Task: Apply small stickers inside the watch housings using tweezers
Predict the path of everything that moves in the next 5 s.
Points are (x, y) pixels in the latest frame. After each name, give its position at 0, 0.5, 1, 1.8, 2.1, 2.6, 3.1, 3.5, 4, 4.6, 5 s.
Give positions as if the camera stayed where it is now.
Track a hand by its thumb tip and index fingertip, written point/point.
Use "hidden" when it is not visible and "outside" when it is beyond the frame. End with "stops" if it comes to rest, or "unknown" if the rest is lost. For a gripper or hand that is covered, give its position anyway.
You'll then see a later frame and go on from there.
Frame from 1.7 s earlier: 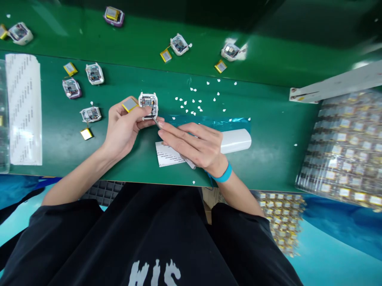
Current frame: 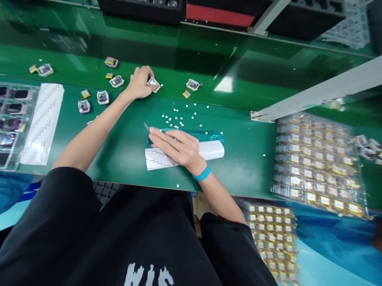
white watch housing with yellow battery: (153, 84) (152, 120) (146, 122) (144, 126) (145, 127) (147, 128) (146, 130) (145, 137) (155, 155) (159, 157) (158, 157)
metal tweezers: (156, 139) (174, 129) (171, 138) (168, 135) (169, 140) (166, 143) (171, 132) (180, 123) (199, 162) (190, 159) (189, 159)
left hand: (158, 93)/(153, 78) (169, 128)/(158, 119) (159, 133)/(162, 123) (154, 130)/(160, 130) (157, 132)/(160, 133) (160, 133)/(155, 129) (158, 133)/(152, 134) (160, 141)/(159, 139) (157, 157)/(165, 160) (160, 159)/(164, 163) (161, 159)/(164, 163)
right hand: (155, 142)/(147, 137) (170, 128)/(165, 120) (163, 130)/(159, 126) (163, 131)/(158, 129) (168, 131)/(159, 126) (169, 134)/(157, 130) (159, 132)/(155, 131) (167, 121)/(163, 133) (200, 152)/(183, 163) (183, 153)/(180, 159) (183, 152)/(179, 160)

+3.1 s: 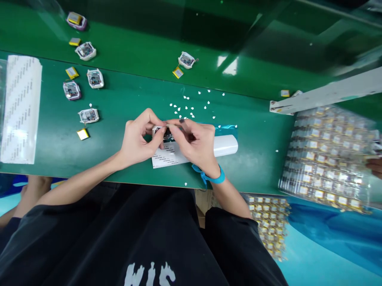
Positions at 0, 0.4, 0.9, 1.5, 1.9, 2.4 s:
white watch housing with yellow battery: (163, 133) (160, 143) (166, 157) (170, 159) (169, 159) (176, 152)
metal tweezers: (184, 127) (198, 118) (214, 162) (202, 158) (201, 157) (212, 152)
left hand: (169, 130)/(161, 130) (170, 139)/(169, 136) (164, 155)/(172, 157) (168, 157)/(171, 160) (168, 157)/(171, 160) (176, 160)/(187, 144)
right hand: (169, 128)/(164, 125) (184, 116)/(173, 128) (218, 152)/(194, 161) (195, 151)/(189, 157) (196, 151)/(189, 158) (210, 145)/(195, 147)

